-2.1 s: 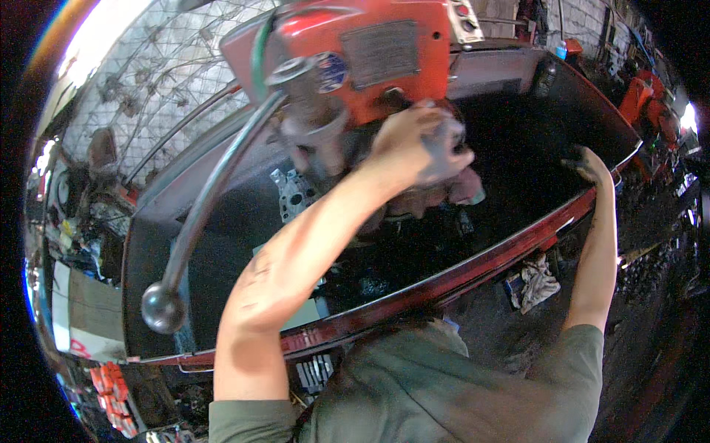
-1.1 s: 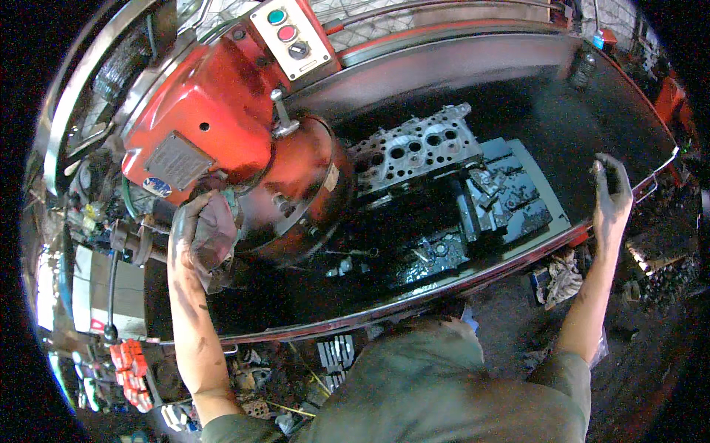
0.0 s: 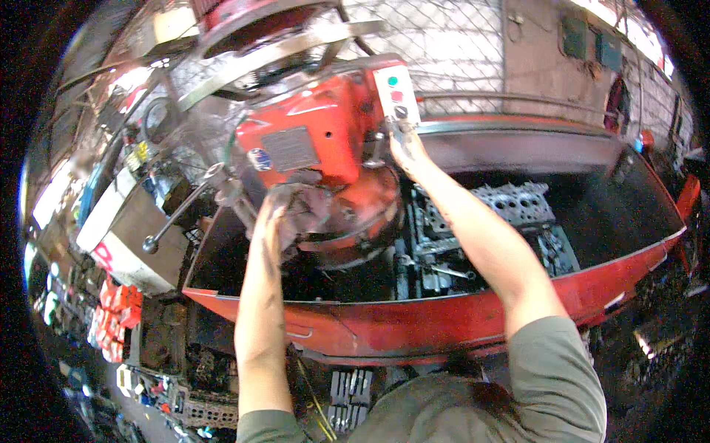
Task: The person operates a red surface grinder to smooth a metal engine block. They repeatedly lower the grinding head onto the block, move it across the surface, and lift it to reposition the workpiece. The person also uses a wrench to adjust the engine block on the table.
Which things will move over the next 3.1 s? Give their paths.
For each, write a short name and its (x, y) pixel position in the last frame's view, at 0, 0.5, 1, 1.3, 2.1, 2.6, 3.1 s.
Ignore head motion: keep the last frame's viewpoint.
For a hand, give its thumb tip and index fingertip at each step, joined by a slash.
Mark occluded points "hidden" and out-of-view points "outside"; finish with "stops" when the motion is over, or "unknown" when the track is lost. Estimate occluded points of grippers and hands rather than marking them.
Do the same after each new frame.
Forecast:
red surface grinder head: (316, 150) (298, 157) (292, 158) stops
dirty maroon rag: (305, 210) (289, 208) (213, 85) (208, 85) (202, 90) (201, 90) (191, 90)
large steel handwheel: (277, 58) (277, 58) (282, 51) (281, 52) (281, 52) (278, 52) (263, 47)
left hand: (302, 184)/(312, 184) (284, 184)/(297, 179) (210, 103)/(194, 76) (206, 99)/(188, 74) (204, 98)/(189, 78) (203, 98)/(186, 78) (193, 100)/(177, 75)
right hand: (394, 115)/(384, 115) (327, 112)/(335, 124) (306, 32)/(306, 27) (306, 29)/(304, 23) (314, 31)/(306, 25) (298, 44)/(299, 31) (367, 183)/(371, 178)

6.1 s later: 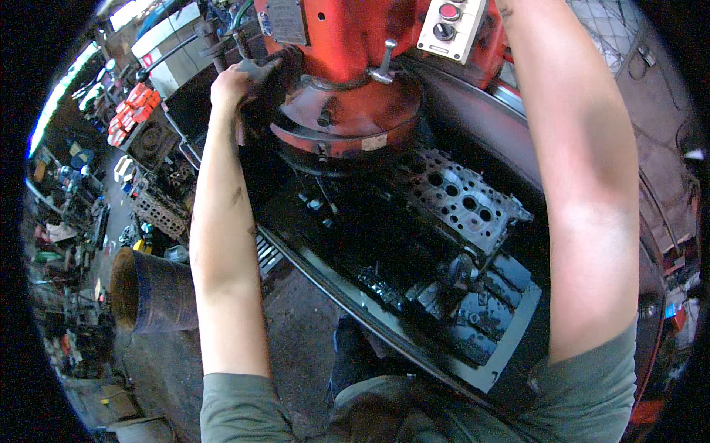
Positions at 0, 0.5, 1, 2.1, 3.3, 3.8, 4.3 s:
red surface grinder head: (344, 55) (406, 78) (508, 133) (645, 253) (651, 296) (642, 274) (632, 227)
dirty maroon rag: (270, 91) (326, 109) (460, 168) (613, 372) (632, 393) (632, 369) (595, 357)
left hand: (251, 78)/(248, 70) (303, 102)/(293, 88) (451, 164)/(420, 159) (622, 342)/(623, 339) (653, 367)/(649, 379) (659, 354)/(653, 365) (610, 330)/(615, 315)

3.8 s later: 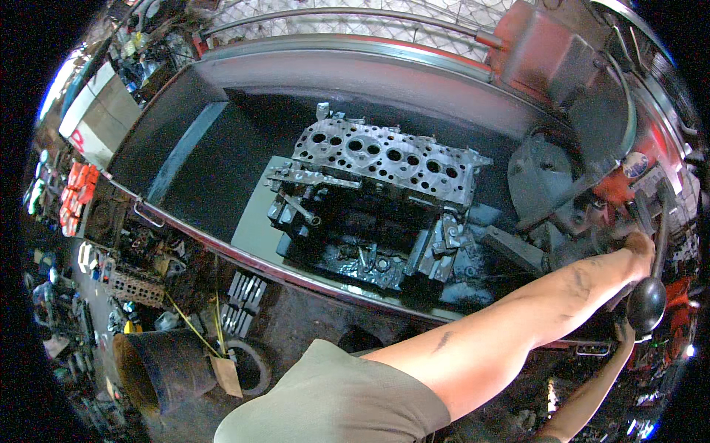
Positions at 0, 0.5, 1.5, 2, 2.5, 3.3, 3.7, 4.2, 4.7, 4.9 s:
red surface grinder head: (610, 177) (586, 138) (386, 76) (303, 70) (266, 87) (210, 89) (199, 87) (188, 84) stops
dirty maroon rag: (635, 260) (598, 258) (338, 155) (226, 143) (206, 145) (165, 144) (153, 146) (141, 150) (134, 161) (132, 175)
silver combination wrench: (298, 208) (298, 208) (298, 208) (298, 208) (298, 208) (298, 208) (298, 208) (306, 208) (345, 204) (449, 152)
left hand: (654, 239)/(654, 250) (602, 231)/(600, 217) (340, 143)/(331, 91) (230, 120)/(216, 103) (212, 123)/(191, 111) (166, 121)/(146, 117) (151, 129)/(134, 121) (135, 140)/(128, 131) (125, 145)/(128, 137) (124, 143)/(127, 134)
right hand: (623, 312)/(626, 304) (622, 305)/(623, 298) (616, 260)/(618, 253) (597, 231)/(593, 220) (577, 223)/(576, 212) (479, 223)/(476, 212) (399, 256)/(399, 242) (297, 226)/(314, 239) (359, 240)/(354, 236) (456, 198)/(449, 186)

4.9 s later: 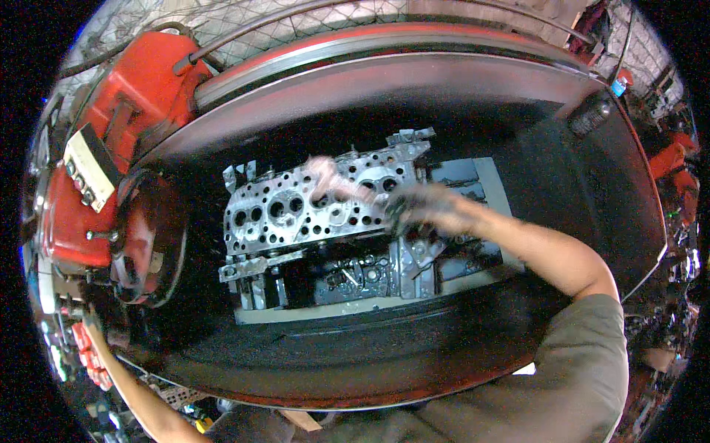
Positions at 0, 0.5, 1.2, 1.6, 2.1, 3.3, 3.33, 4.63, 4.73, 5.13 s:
red surface grinder head: (98, 221) (90, 226) (90, 226) (90, 226) (90, 226) (95, 220) (97, 219) (104, 194) (107, 191) (133, 183)
dirty maroon rag: (117, 327) (144, 347) (174, 350) (174, 351) (173, 355) (102, 306) (104, 310) (112, 292) (120, 296) (134, 281)
silver combination wrench: (357, 192) (448, 145) (438, 146) (438, 144) (439, 136) (424, 276) stops
left hand: (93, 307)/(90, 298) (113, 349)/(105, 340) (142, 356)/(133, 348) (144, 356)/(134, 347) (143, 358)/(132, 350) (88, 300)/(79, 297) (89, 299)/(80, 296) (102, 284)/(94, 281) (102, 282)/(94, 280) (114, 278)/(106, 276)
right hand: (403, 218)/(388, 203) (458, 153)/(451, 146) (450, 156)/(447, 154) (451, 156)/(447, 152) (457, 144)/(455, 138) (462, 285)/(470, 269) (467, 287)/(474, 270) (637, 242)/(640, 232) (639, 242)/(640, 232) (646, 246)/(644, 235)

